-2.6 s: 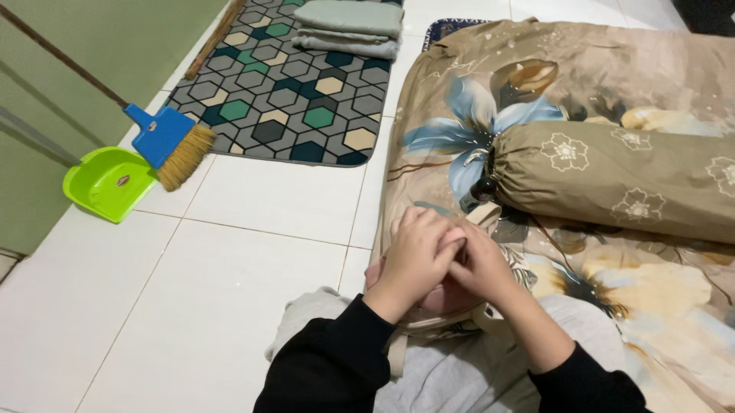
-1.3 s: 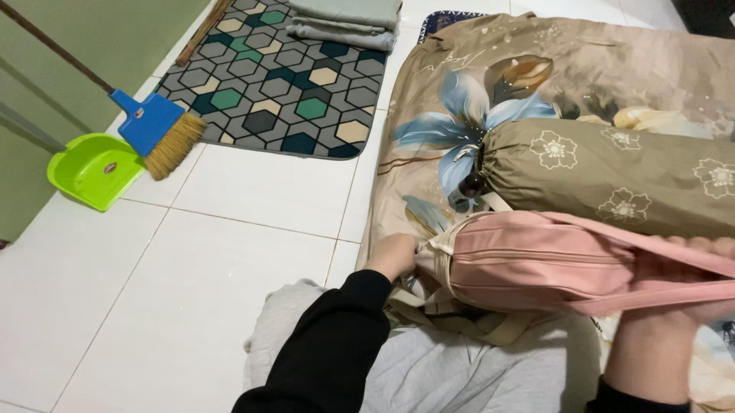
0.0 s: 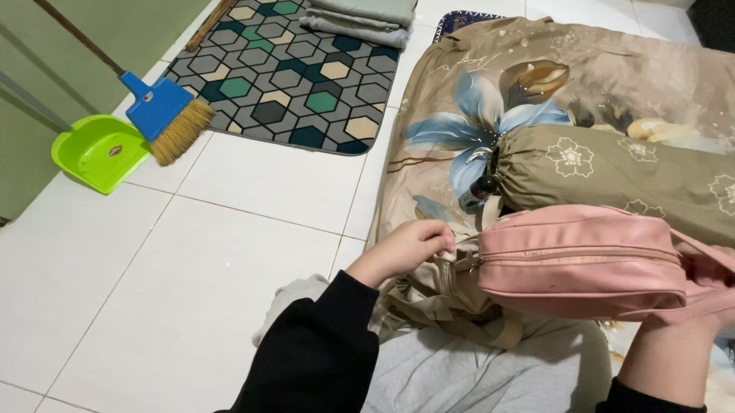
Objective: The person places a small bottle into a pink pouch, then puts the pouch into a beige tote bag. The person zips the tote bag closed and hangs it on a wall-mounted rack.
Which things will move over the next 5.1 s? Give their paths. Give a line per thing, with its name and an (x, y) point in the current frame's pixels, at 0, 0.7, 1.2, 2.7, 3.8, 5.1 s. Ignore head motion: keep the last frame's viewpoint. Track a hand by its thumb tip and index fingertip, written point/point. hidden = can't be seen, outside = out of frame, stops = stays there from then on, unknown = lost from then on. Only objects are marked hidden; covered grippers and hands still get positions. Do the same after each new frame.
pink zippered pouch: (580, 263) (544, 265) (500, 264) (489, 265) (508, 289) (521, 293)
beige printed tote bag: (442, 296) (446, 310) (440, 314) stops
small clear bottle with black cap: (479, 193) (479, 193) (479, 193) (513, 182) (485, 238) hidden
left hand: (450, 240)/(452, 247) (463, 248)/(456, 255) (456, 238)/(453, 249) (447, 252)/(456, 253) (447, 290)/(451, 284) (469, 283)/(473, 278)
right hand: (714, 258)/(698, 253) (656, 246)/(653, 231) (504, 287)/(500, 249) (523, 187)/(530, 167) (496, 240)/(512, 203) (485, 277)/(477, 263)

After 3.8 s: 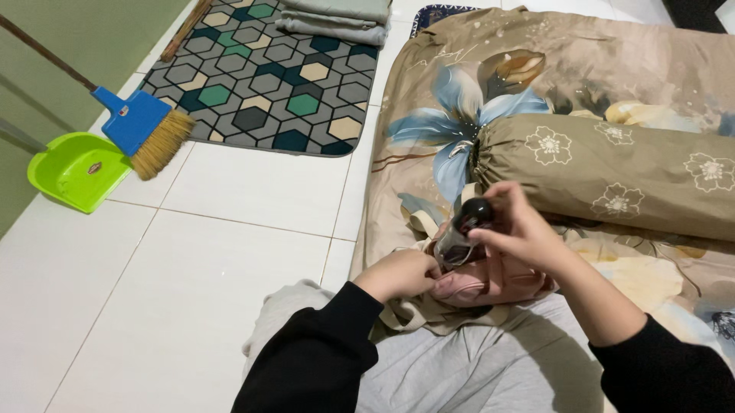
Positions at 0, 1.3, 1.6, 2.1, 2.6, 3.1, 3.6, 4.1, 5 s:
pink zippered pouch: (491, 278) (504, 281) (501, 265) (482, 264) (485, 269) (480, 263) (475, 260) (474, 260) (474, 266)
small clear bottle with black cap: (463, 232) hidden (462, 262) (455, 260) (450, 267) (448, 260) hidden hidden hidden
left hand: (433, 286)/(436, 280) (453, 277)/(456, 273) (446, 272)/(445, 268) (447, 255)/(442, 246) (433, 271)/(432, 262) (428, 259)/(438, 256) (466, 253)/(471, 246) (471, 248)/(471, 247) (452, 244)/(448, 247)
right hand: (474, 233)/(485, 194) (468, 270)/(459, 256) (515, 236)/(494, 218) (525, 270)/(516, 248) (541, 235)/(529, 219) (507, 281)/(522, 248) (495, 291)/(505, 253) (494, 290)/(503, 248) (470, 285)/(485, 231)

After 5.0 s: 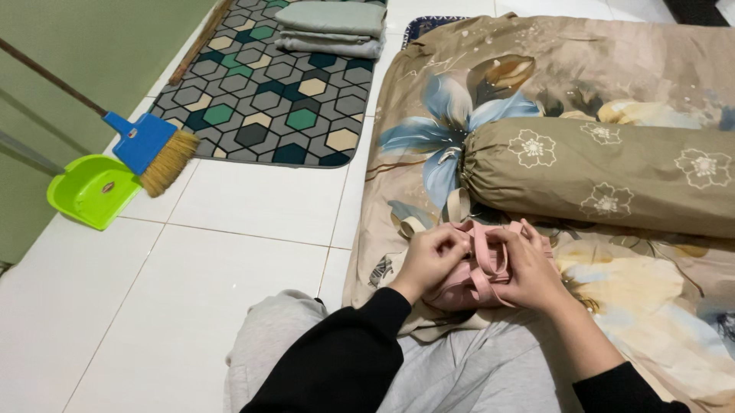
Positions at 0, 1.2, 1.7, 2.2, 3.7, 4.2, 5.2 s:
pink zippered pouch: (482, 268) (487, 262) (494, 262) (495, 258) (510, 252) (525, 248) (523, 259)
small clear bottle with black cap: hidden (438, 262) (463, 256) (471, 252) (481, 227) hidden hidden
left hand: (459, 247)/(456, 250) (432, 237)/(416, 247) (454, 262)/(449, 249) (456, 254)/(452, 252) (471, 240)/(466, 214) (461, 244)/(459, 232) (463, 236)/(467, 230)
right hand: (479, 289)/(492, 233) (530, 273)/(538, 267) (509, 265)/(492, 249) (560, 292)/(540, 266) (528, 224)/(529, 219) (458, 230)/(461, 219) (471, 241)/(479, 214)

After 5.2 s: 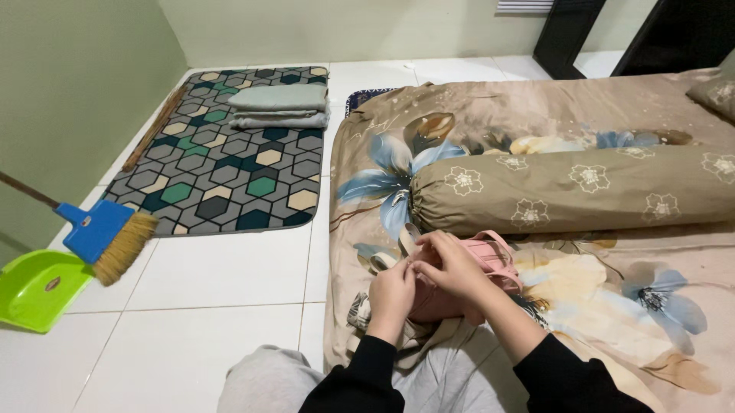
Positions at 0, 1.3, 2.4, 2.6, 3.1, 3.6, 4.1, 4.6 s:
pink zippered pouch: (464, 275) (460, 269) (455, 283) (452, 279) (451, 283) (453, 284) (457, 278) (391, 263)
beige printed tote bag: (413, 337) (413, 337) (413, 337) (413, 337) (407, 343) (410, 343) (410, 335) (375, 321)
left hand: (410, 266)/(413, 260) (403, 271)/(399, 272) (401, 276)/(399, 283) (399, 274)/(398, 281) (390, 295)/(385, 296) (394, 313)/(379, 294) (396, 283)/(393, 270) (352, 237)/(340, 240)
right hand: (416, 268)/(418, 242) (414, 293)/(407, 256) (429, 288)/(415, 268) (431, 284)/(425, 272) (438, 280)/(436, 271) (535, 234)/(527, 220) (502, 255)/(482, 269) (450, 250)/(439, 241)

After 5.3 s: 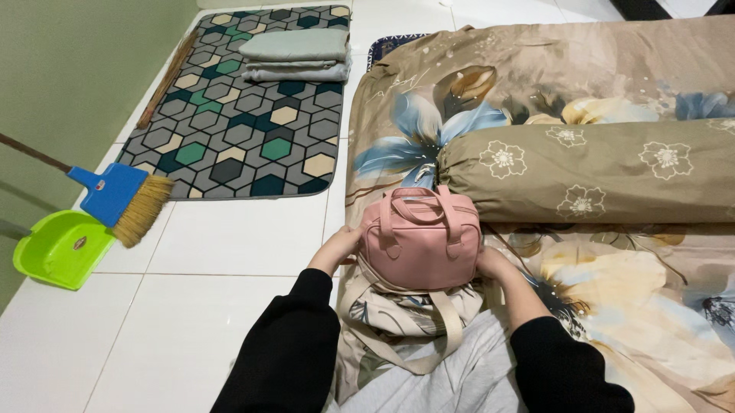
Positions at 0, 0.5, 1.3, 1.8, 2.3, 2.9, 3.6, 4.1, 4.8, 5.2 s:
pink zippered pouch: (420, 239) (433, 246) (435, 245) (412, 262) (383, 272) (372, 255) (376, 237) (387, 256) (399, 269) (405, 276)
beige printed tote bag: (408, 312) (413, 318) (413, 311) (422, 318) (403, 327) (391, 318) (393, 302) (409, 315) (427, 331) (426, 351)
left hand: (363, 224)/(359, 233) (375, 218)/(380, 212) (392, 224)/(387, 201) (443, 302)/(444, 245) (368, 302)/(376, 246) (372, 272)/(370, 234) (379, 247)/(367, 208) (409, 287)/(402, 246) (427, 316)/(430, 282) (436, 338)/(446, 308)
right hand: (463, 254)/(462, 259) (513, 234)/(503, 242) (486, 237)/(484, 229) (480, 240)/(480, 240) (444, 251)/(446, 254) (441, 254)/(444, 246) (447, 242)/(454, 232) (465, 231)/(454, 239) (467, 238)/(464, 241) (465, 243)/(465, 250)

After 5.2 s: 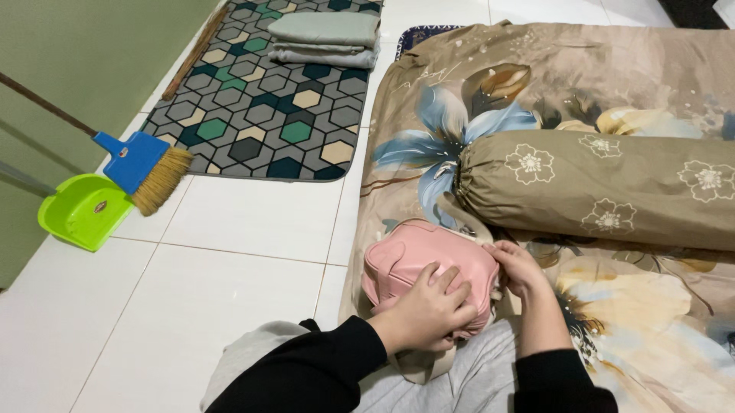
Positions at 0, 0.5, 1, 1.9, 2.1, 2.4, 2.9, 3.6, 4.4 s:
pink zippered pouch: (427, 273) (422, 271) (437, 268) (457, 298) (463, 290) (481, 291) (489, 292) (480, 290) (475, 246)
beige printed tote bag: (442, 350) (435, 340) (444, 338) (403, 323) (402, 320) (412, 275) (409, 302) (419, 320) (440, 308)
left hand: (454, 338)/(467, 308) (451, 320)/(465, 288) (464, 319)/(477, 286) (428, 252)/(427, 228) (416, 306)/(400, 246) (460, 308)/(426, 242) (452, 274)/(429, 234) (429, 237)/(424, 221) (432, 225)/(416, 226)
right hand: (488, 244)/(487, 251) (486, 247)/(491, 248) (498, 245)/(505, 243) (441, 226)/(443, 222) (442, 219)/(445, 219) (448, 223)/(446, 221) (449, 227)/(449, 223) (551, 287)/(547, 278) (540, 235)/(517, 233)

